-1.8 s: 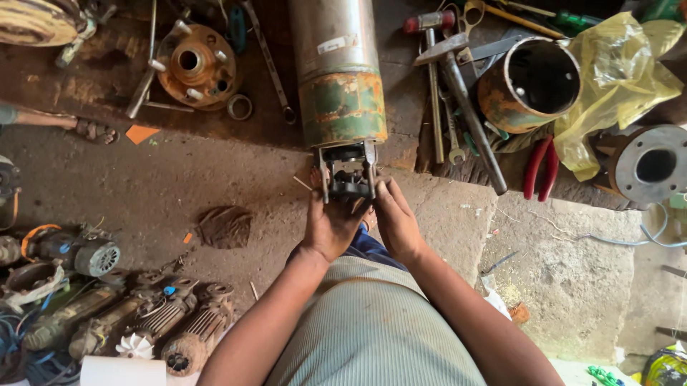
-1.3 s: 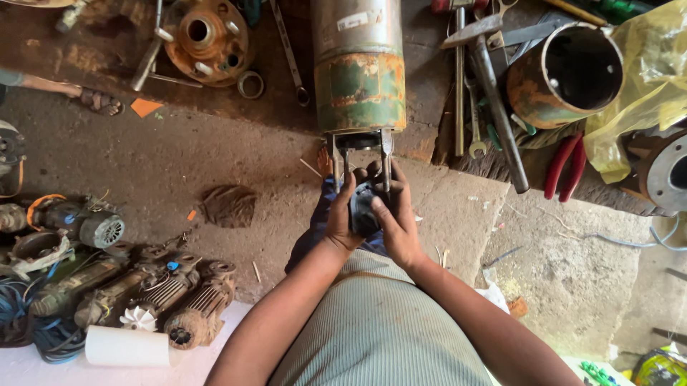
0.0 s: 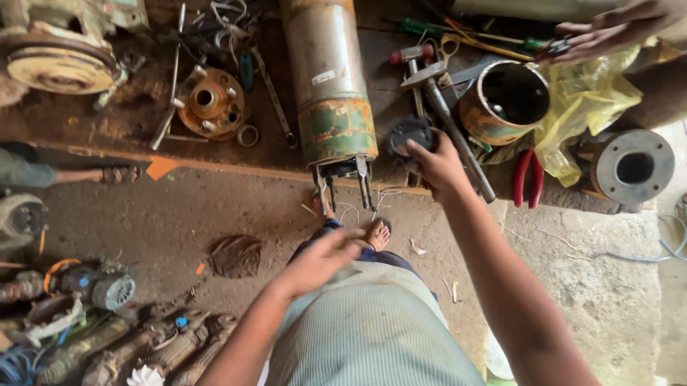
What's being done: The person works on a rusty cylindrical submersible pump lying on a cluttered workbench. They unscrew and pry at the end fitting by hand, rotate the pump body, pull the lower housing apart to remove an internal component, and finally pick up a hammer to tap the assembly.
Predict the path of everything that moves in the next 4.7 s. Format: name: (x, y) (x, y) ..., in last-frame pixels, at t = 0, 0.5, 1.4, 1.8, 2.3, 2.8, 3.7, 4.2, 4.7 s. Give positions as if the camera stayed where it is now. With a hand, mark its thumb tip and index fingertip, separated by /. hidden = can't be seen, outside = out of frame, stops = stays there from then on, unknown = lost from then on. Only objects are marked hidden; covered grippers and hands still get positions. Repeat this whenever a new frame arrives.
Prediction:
black round thrust bearing disc: (410, 139) (401, 132) stops
left hand: (355, 250)/(363, 236) (299, 165)/(307, 158) (377, 98)/(384, 92) (430, 229)/(431, 224) (415, 227)/(417, 224) (423, 234)/(428, 230) (339, 119)/(347, 109) (309, 81)/(309, 67) (285, 177)/(274, 166)
right hand: (409, 146)/(421, 136) (419, 189)/(419, 178) (383, 318)/(387, 314) (377, 256)/(378, 260) (389, 204)/(391, 202) (373, 243)/(375, 247) (411, 153)/(421, 146) (422, 132)/(421, 123) (405, 129)/(406, 117)

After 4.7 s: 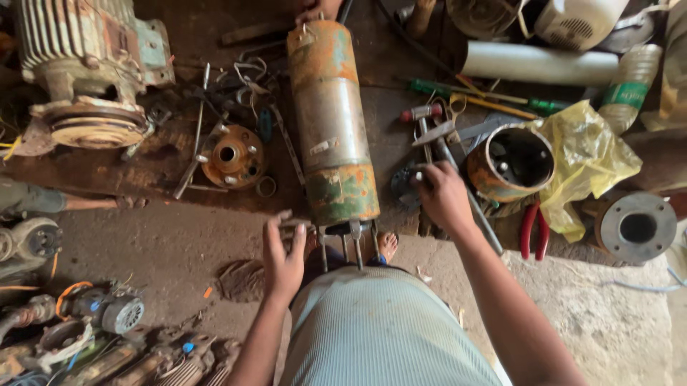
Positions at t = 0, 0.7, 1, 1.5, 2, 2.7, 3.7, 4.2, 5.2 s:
black round thrust bearing disc: (408, 184) (408, 184) (409, 189) (409, 189) (409, 189) (409, 189) (409, 189) (409, 193) (511, 151)
left hand: (301, 228)/(291, 216) (284, 245)/(275, 234) (266, 255)/(258, 245) (255, 258)/(245, 251) (300, 241)/(289, 227) (272, 260)/(263, 251) (257, 264)/(248, 254) (251, 267)/(242, 256) (247, 271)/(238, 262)
right hand: (415, 182)/(416, 170) (418, 183)/(420, 171) (452, 195)/(457, 178) (456, 253)/(473, 226) (436, 206)/(439, 178) (495, 153)/(500, 143) (415, 220)/(390, 174) (423, 217)/(394, 185) (508, 178)/(528, 128)

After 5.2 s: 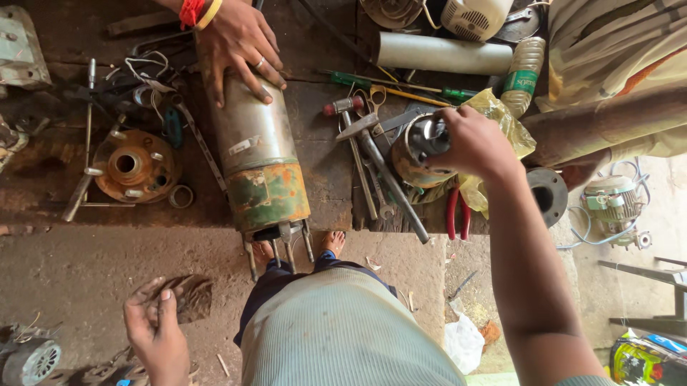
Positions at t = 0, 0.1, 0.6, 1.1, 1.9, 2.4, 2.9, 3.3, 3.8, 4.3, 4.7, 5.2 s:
rusty cylindrical submersible pump: (253, 129) (253, 129) (253, 129) (253, 129) (248, 128) (245, 128) (251, 135) (248, 134) (261, 150) (259, 142) (251, 127) (249, 126)
left hand: (168, 294)/(157, 285) (168, 290)/(158, 281) (178, 279)/(169, 267) (213, 233)/(205, 220) unknown
right hand: (428, 166)/(441, 117) (431, 163)/(443, 120) (425, 157)/(439, 126) (364, 233)/(367, 217) (320, 277)/(320, 266) (244, 248)/(293, 211) (209, 168)/(273, 120) (208, 162)/(269, 116) (352, 261)/(347, 252) (311, 296)/(311, 269) (258, 261)/(290, 244) (252, 248)/(280, 240)

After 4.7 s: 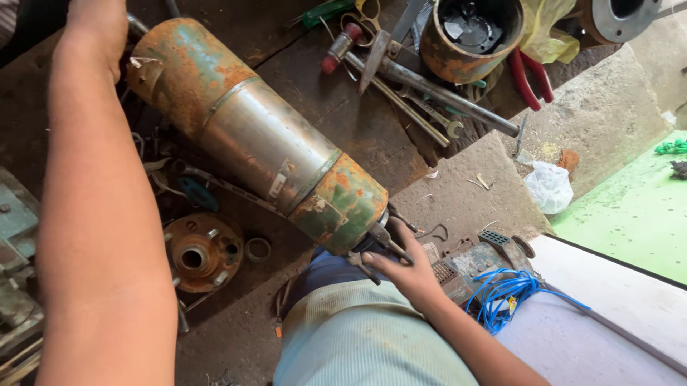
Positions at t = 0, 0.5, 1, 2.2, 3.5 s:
rusty cylindrical submersible pump: (266, 142) (262, 141) (260, 154) stops
steel hammer with metal handle: (440, 95) (440, 95) (440, 95) (455, 131) (497, 84)
left hand: outside outside (21, 39)/outside (325, 236)/(337, 212) (339, 234)/(352, 215)
right hand: (367, 258)/(379, 222) (354, 251)/(368, 224) (462, 217)/(462, 199) (492, 157)/(470, 147) (450, 163)/(447, 164)

